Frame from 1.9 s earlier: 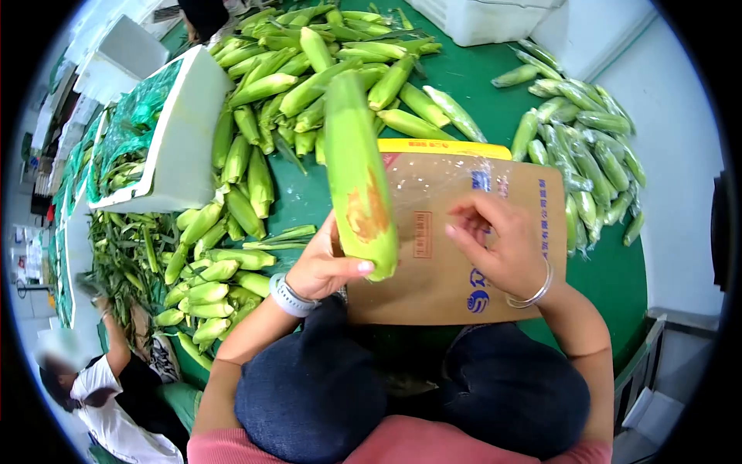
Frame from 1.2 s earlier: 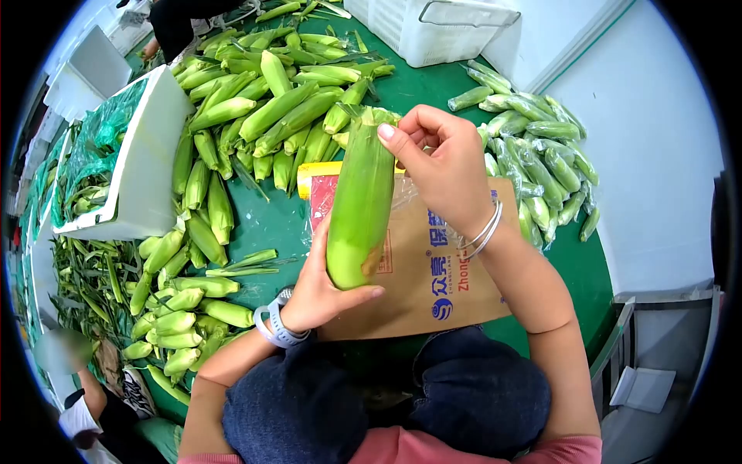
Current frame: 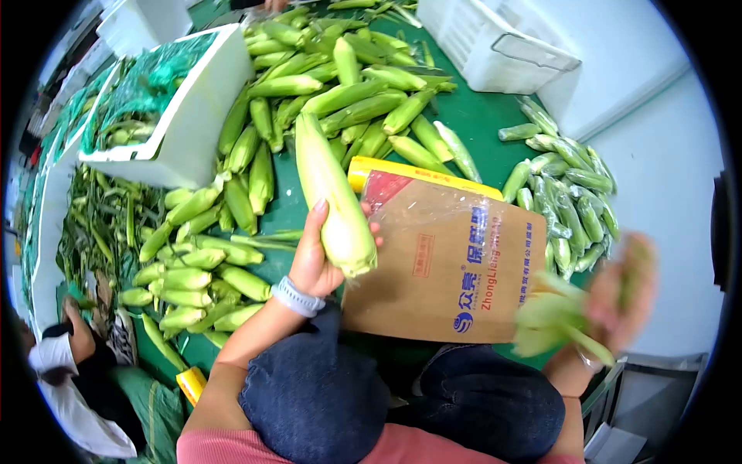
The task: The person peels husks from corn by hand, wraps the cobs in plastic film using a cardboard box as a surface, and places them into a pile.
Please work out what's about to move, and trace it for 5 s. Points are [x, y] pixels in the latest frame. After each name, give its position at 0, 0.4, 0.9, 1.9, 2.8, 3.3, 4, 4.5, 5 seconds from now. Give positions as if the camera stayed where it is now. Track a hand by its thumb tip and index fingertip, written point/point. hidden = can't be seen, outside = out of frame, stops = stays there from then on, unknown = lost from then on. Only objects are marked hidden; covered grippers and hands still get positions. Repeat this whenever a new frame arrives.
corn cob: [334, 197] [334, 202] [312, 198] [391, 223] [365, 206] [343, 205] [313, 196] [325, 198] [317, 192]
broad corn husk with brown blemish: [562, 311] [459, 280] hidden hidden hidden hidden hidden hidden hidden
long green corn husk: hidden hidden hidden hidden [453, 215] [486, 258] [368, 6] hidden hidden
thin husk strip: hidden hidden hidden hidden hidden hidden [394, 219] [382, 214] [376, 216]
left hand: [316, 197]/[360, 201] [327, 220]/[360, 224] [317, 218]/[325, 206] [369, 225]/[397, 232] [332, 200]/[383, 210] [302, 193]/[364, 198] [271, 205]/[337, 202] [302, 209]/[345, 201] [311, 212]/[326, 193]
right hand: [624, 285]/[631, 251] [473, 193]/[471, 217] [493, 14]/[482, 16] [412, 158]/[427, 170] [466, 224]/[475, 229] [590, 207]/[572, 224] [447, 38]/[437, 39] [338, 259]/[364, 251] [338, 248]/[362, 251]

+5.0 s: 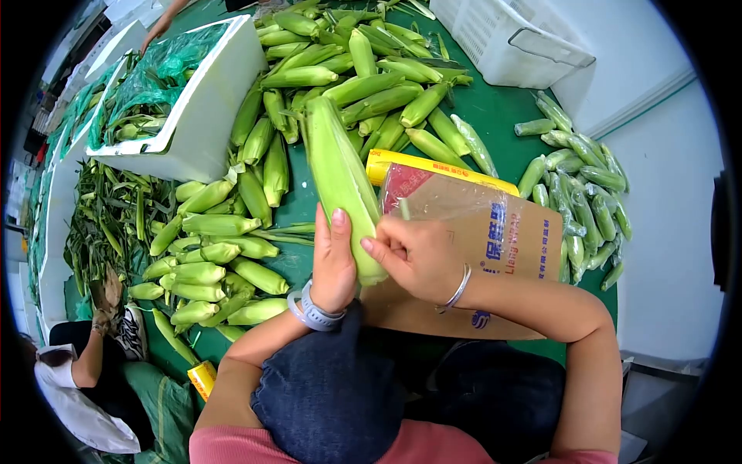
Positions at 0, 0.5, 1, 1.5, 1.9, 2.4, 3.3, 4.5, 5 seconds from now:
corn cob: [342, 188] [341, 214] [334, 212] [475, 194] [477, 209] [486, 234] [470, 230] [469, 233] [464, 240]
thin husk strip: [405, 213] [396, 327] hidden hidden hidden hidden hidden hidden hidden
left hand: [337, 208]/[351, 189] [301, 199]/[358, 209] [340, 208]/[363, 212] [480, 215]/[487, 182] [467, 223]/[479, 193] [475, 259]/[490, 222] [487, 31]/[472, 27] [382, 260]/[377, 259] [459, 299]/[484, 252]
right hand: [366, 246]/[390, 249] [401, 354]/[417, 345] [551, 157]/[560, 161] [554, 260]/[549, 266] [480, 228]/[499, 192] [534, 246]/[541, 237] [510, 255]/[519, 229] [480, 254]/[486, 223] [471, 184]/[476, 180]

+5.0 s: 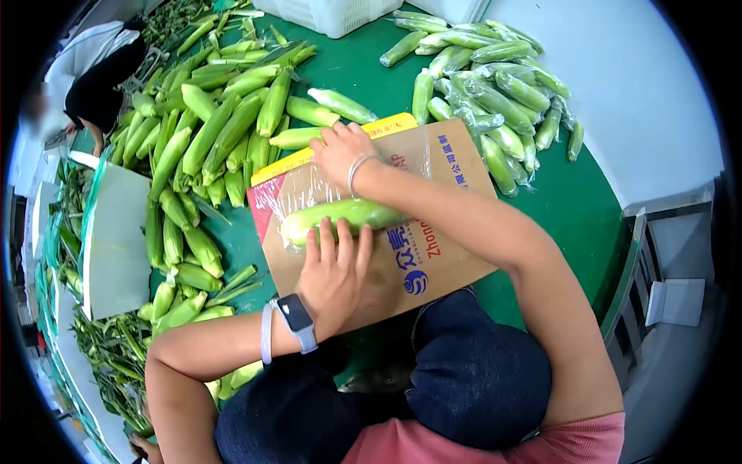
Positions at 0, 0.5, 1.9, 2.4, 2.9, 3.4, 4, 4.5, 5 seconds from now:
corn cob: [348, 217] [350, 263] [494, 76] [523, 58] stops
corn cob: [297, 138] [297, 138] [320, 135] [306, 99] [344, 169] [330, 173] [370, 280] [364, 180] [360, 181]
film-wrapped corn cob: [342, 106] [342, 106] [342, 106] [342, 106] [342, 106] [342, 106] [342, 106] [338, 106] [351, 58]
left hand: [365, 282]/[355, 224] [340, 281]/[356, 245] [317, 131]/[313, 118] [294, 125]/[287, 98] [328, 201]/[324, 160] [302, 239]/[288, 233] [361, 326]/[346, 297] [356, 202]/[352, 156] [355, 200]/[352, 156]
right hand: [318, 161]/[324, 152] [360, 151]/[357, 143] [521, 88]/[524, 60] [430, 194]/[446, 187] [474, 174]/[471, 180] [326, 197]/[305, 159] [344, 268]/[324, 248] [364, 115]/[366, 106] [357, 85]/[375, 74]

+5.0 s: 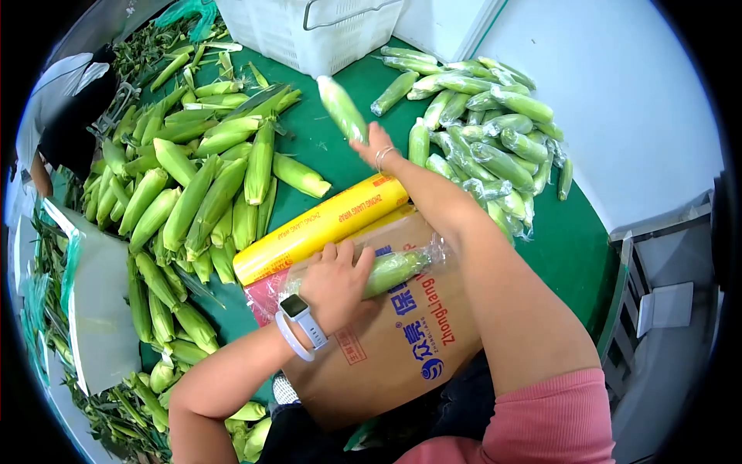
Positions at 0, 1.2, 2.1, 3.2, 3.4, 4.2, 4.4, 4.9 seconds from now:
corn cob: [371, 275] [294, 463] [379, 377] hidden hidden hidden hidden hidden
corn cob: hidden hidden hidden [197, 310] [357, 269] [359, 300] [397, 392] [348, 287]
left hand: [370, 303]/[366, 257] outside/[295, 457] [335, 365]/[353, 389] [246, 352]/[203, 317] [332, 305]/[327, 264] [272, 382]/[266, 388] [352, 452]/[342, 448] [349, 322]/[333, 274]
right hand: [352, 144]/[370, 129] [391, 294]/[377, 276] [425, 344]/[409, 348] [419, 318]/[438, 309] [464, 305]/[461, 308] [371, 318]/[353, 288] [402, 402]/[378, 382] [339, 241]/[336, 226]

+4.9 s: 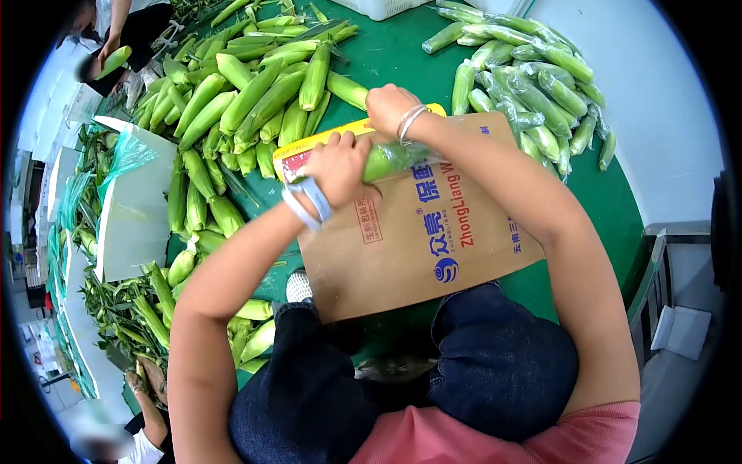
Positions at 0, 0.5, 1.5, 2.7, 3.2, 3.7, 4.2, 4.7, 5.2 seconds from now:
corn cob: [377, 162] [310, 324] [470, 42] hidden hidden hidden hidden hidden hidden
corn cob: hidden hidden [223, 146] [371, 147] [388, 283] [383, 163] [313, 315] [302, 229] [525, 38]
left hand: [372, 198]/[365, 148] [283, 336]/[323, 328] [243, 156]/[216, 156] [335, 184]/[311, 172] [325, 334]/[318, 333] [376, 197]/[368, 149] [288, 327]/[326, 318] [261, 199]/[249, 194] [226, 210]/[214, 218]
right hand: [376, 125]/[375, 115] [385, 158]/[386, 136] [513, 73]/[518, 47] [361, 155]/[355, 126] [387, 280]/[378, 252] [392, 119]/[388, 114] [403, 155]/[400, 135] [358, 247]/[347, 223] [544, 72]/[565, 59]

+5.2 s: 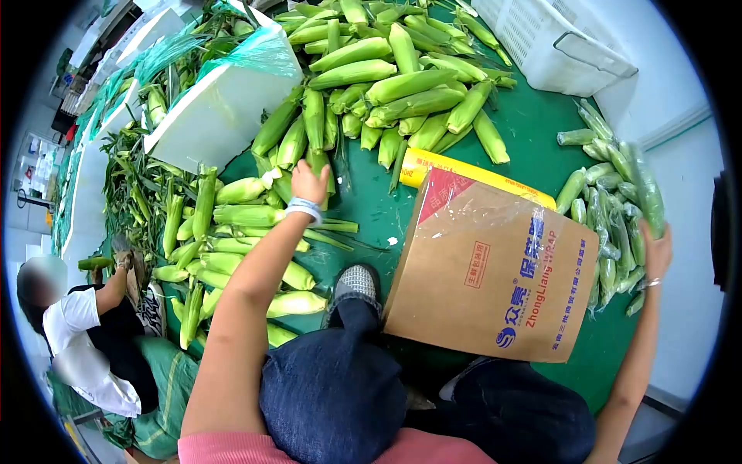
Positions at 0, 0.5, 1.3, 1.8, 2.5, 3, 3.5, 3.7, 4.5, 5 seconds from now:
corn cob: [319, 168] [320, 179] [468, 153] [517, 210] [493, 310] [523, 237] [386, 338] [412, 282] [519, 268] hidden
left hand: [330, 170]/[312, 169] [324, 189]/[313, 165] [429, 221]/[449, 173] [481, 213]/[506, 189] [424, 316]/[417, 313] [498, 268]/[528, 223] [368, 342]/[383, 326] [408, 289]/[423, 287] [462, 247]/[454, 251] [261, 219]/[265, 190]
right hand: [644, 226]/[660, 223] [580, 258]/[591, 233] [544, 258]/[558, 267] [558, 210]/[557, 202] [484, 329]/[491, 295] [536, 195]/[542, 189] [534, 221]/[535, 213] [516, 254]/[523, 234] [574, 255]/[585, 236] [589, 254]/[597, 265]

